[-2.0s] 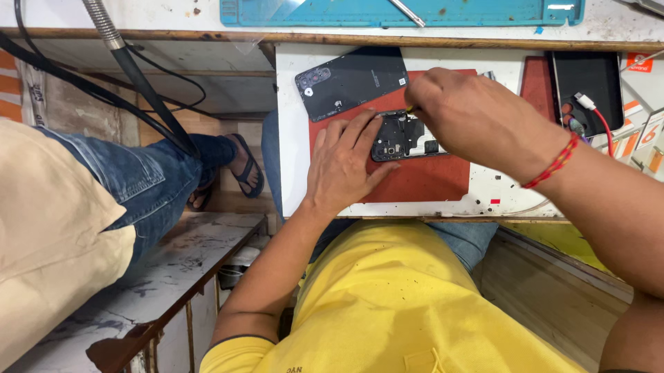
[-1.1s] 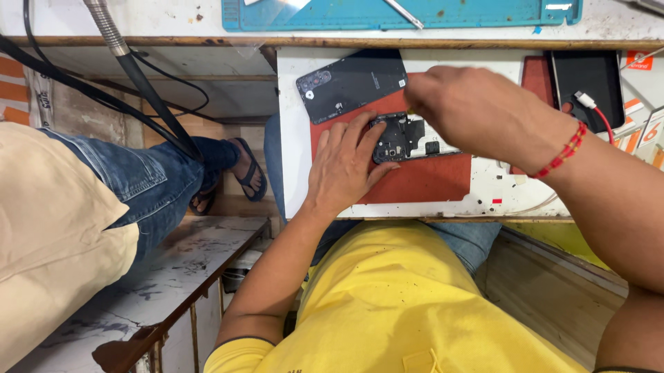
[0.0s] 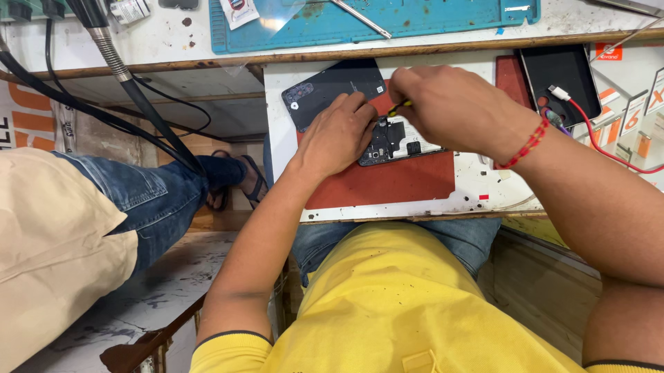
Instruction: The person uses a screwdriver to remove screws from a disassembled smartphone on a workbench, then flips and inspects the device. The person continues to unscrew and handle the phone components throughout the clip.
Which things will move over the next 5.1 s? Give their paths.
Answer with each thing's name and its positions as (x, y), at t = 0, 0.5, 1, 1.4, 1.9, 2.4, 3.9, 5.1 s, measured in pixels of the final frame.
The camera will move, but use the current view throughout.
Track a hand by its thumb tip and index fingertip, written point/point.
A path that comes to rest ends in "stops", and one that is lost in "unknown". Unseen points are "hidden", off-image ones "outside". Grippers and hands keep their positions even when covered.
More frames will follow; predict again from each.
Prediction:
yellow and black screwdriver: (399, 107) (425, 109) (421, 110) (408, 116) (394, 115) hidden hidden (415, 112)
left hand: (373, 126)/(370, 119) (373, 117)/(373, 115) (375, 118)/(372, 114) (341, 115)/(331, 108) (375, 173)/(350, 124) (374, 169)/(350, 122) (377, 169)/(353, 122) (368, 118)/(365, 111)
right hand: (400, 110)/(405, 97) (428, 114)/(442, 99) (424, 114)/(439, 100) (413, 118)/(422, 110) (401, 117)/(409, 107) (376, 118)/(395, 101) (382, 111)/(376, 103) (423, 121)/(426, 107)

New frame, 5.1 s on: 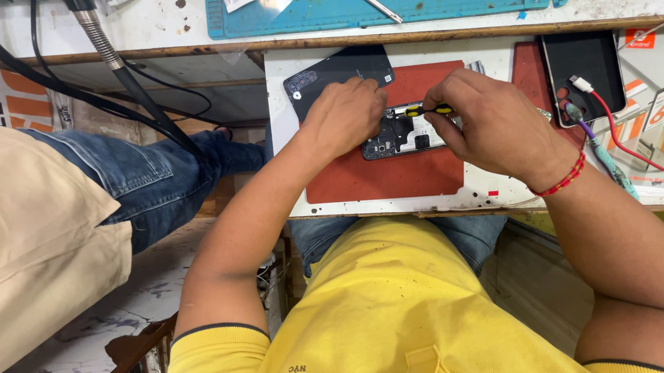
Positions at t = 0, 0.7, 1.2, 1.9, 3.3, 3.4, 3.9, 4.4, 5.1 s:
yellow and black screwdriver: (423, 110) (422, 108) (420, 106) (412, 118) (394, 115) (394, 114) (405, 112) (411, 113) (410, 122)
left hand: (373, 114)/(371, 106) (354, 92)/(349, 90) (369, 125)/(369, 119) (330, 83)/(332, 79) (383, 171)/(362, 113) unknown
right hand: (431, 119)/(435, 104) (426, 118)/(432, 104) (426, 113)/(434, 100) (416, 128)/(421, 113) (403, 120)/(408, 111) (402, 119)/(406, 110) (415, 116)/(419, 108) (420, 120)/(425, 112) (419, 127)/(426, 119)

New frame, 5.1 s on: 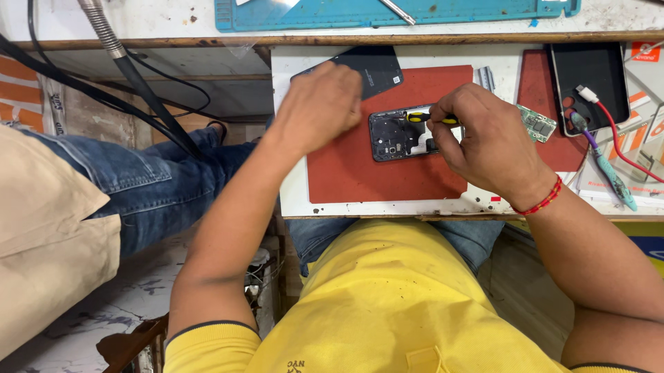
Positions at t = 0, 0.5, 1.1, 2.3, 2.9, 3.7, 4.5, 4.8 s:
yellow and black screwdriver: (425, 118) (421, 123) (417, 126) hidden (390, 120) (388, 119) (426, 91) (437, 99)
opened smartphone body: (420, 132) (420, 132) (417, 130) (394, 136) (398, 138) (395, 137) (425, 125) (429, 125)
left hand: (351, 100)/(347, 94) (345, 83)/(340, 74) (388, 166)/(376, 107) (396, 157)/(371, 99) (396, 156)/(371, 100) (394, 156)/(370, 100) (379, 130)/(373, 125) (372, 124)/(370, 124)
right hand: (433, 123)/(443, 116) (430, 129)/(437, 120) (426, 131)/(431, 125) (389, 122)/(406, 98) (392, 119)/(404, 100) (399, 122)/(394, 110) (432, 95)/(438, 77) (443, 104)/(452, 90)

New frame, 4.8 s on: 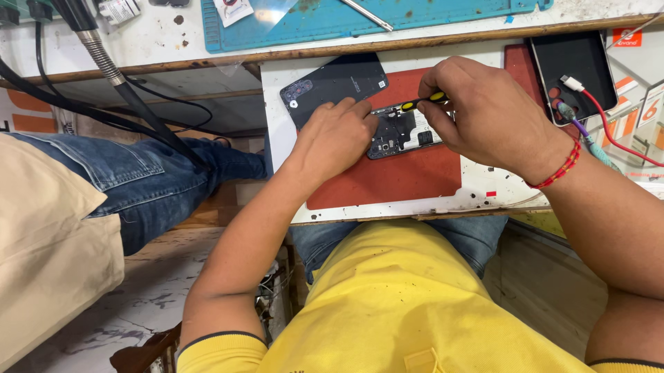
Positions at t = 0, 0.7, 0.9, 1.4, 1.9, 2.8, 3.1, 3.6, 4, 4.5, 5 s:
yellow and black screwdriver: (419, 103) (421, 102) (421, 104) (424, 130) (418, 135) (400, 134) (403, 134) (399, 130) (416, 120) (438, 106) (441, 107)
opened smartphone body: (415, 127) (415, 126) (414, 125) (409, 122) (409, 122) (395, 129) (398, 129) (395, 127) (392, 126) (422, 120) (427, 119)
left hand: (363, 132)/(361, 132) (368, 128)/(364, 127) (374, 124)/(367, 122) (319, 79)/(313, 79) (332, 93)/(324, 87) (385, 160)/(370, 108) (386, 160)/(370, 110) (387, 158)/(371, 111) (386, 158)/(374, 116) (388, 131)/(387, 131) (391, 131)/(388, 132)
right hand: (426, 107)/(433, 92) (428, 107)/(436, 92) (428, 110)/(435, 96) (431, 135)/(437, 125) (430, 143)/(432, 135) (413, 138)/(414, 128) (422, 137)/(420, 131) (415, 130)/(406, 119) (409, 127)/(415, 111) (447, 111)/(449, 100) (451, 111)/(455, 102)

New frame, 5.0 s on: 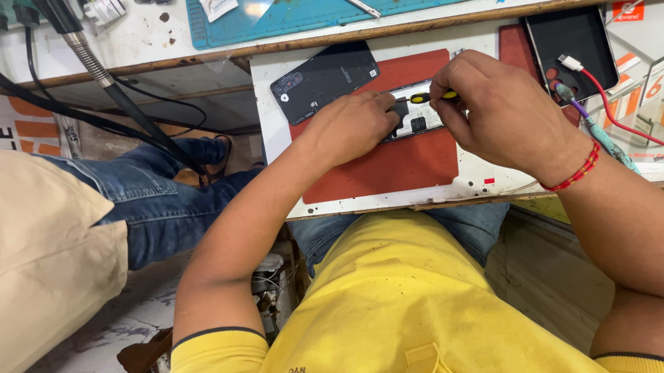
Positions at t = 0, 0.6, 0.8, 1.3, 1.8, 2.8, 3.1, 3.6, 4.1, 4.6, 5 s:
yellow and black screwdriver: (428, 97) (431, 95) (431, 94) (428, 95) (430, 95) (412, 133) (416, 133) (396, 136) (390, 126) (392, 128) (394, 130)
opened smartphone body: (417, 110) (416, 110) (417, 109) (414, 111) (418, 107) (394, 111) stops
left hand: (383, 124)/(380, 125) (385, 127)/(380, 128) (396, 129)/(391, 122) (387, 133)/(384, 127) (400, 122)/(393, 117) (281, 79)/(269, 88) (303, 84)/(281, 90) (367, 160)/(348, 111) (370, 156)/(357, 110) stops
right hand: (440, 101)/(443, 91) (441, 100)/(444, 89) (442, 101)/(446, 91) (440, 102)/(444, 91) (444, 102)/(447, 92) (415, 136)/(425, 133) (418, 137)/(427, 135) (418, 151)/(408, 146) (396, 136)/(404, 120) (406, 137)/(390, 128) (399, 133)/(407, 112)

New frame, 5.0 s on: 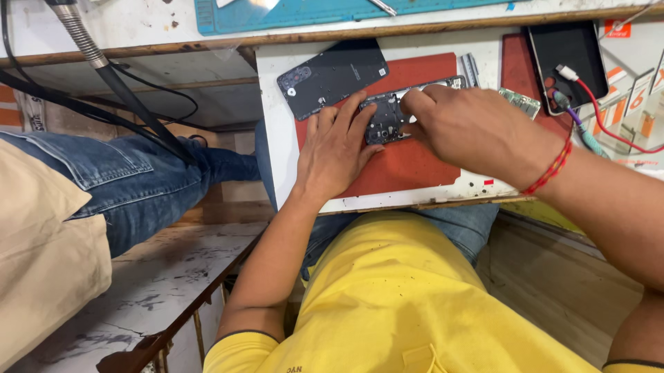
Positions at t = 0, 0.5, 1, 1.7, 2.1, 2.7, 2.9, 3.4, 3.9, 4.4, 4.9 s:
yellow and black screwdriver: (408, 127) (410, 130) (402, 122) (391, 128) (387, 130) (384, 128) (386, 126) (388, 124) (389, 123) (388, 138) hidden
opened smartphone body: (405, 113) (410, 111) (404, 111) (402, 107) (384, 119) (379, 121) (379, 121) (381, 119) (387, 116) (405, 105) (413, 106)
right hand: (414, 130)/(422, 110) (423, 133)/(423, 123) (413, 129)/(413, 119) (400, 134)/(406, 123) (399, 130)/(407, 115) (401, 127)/(399, 117) (400, 126)/(404, 111) (402, 126)/(403, 111) (401, 129)/(405, 116) (399, 143)/(403, 136) (395, 154)/(389, 137)

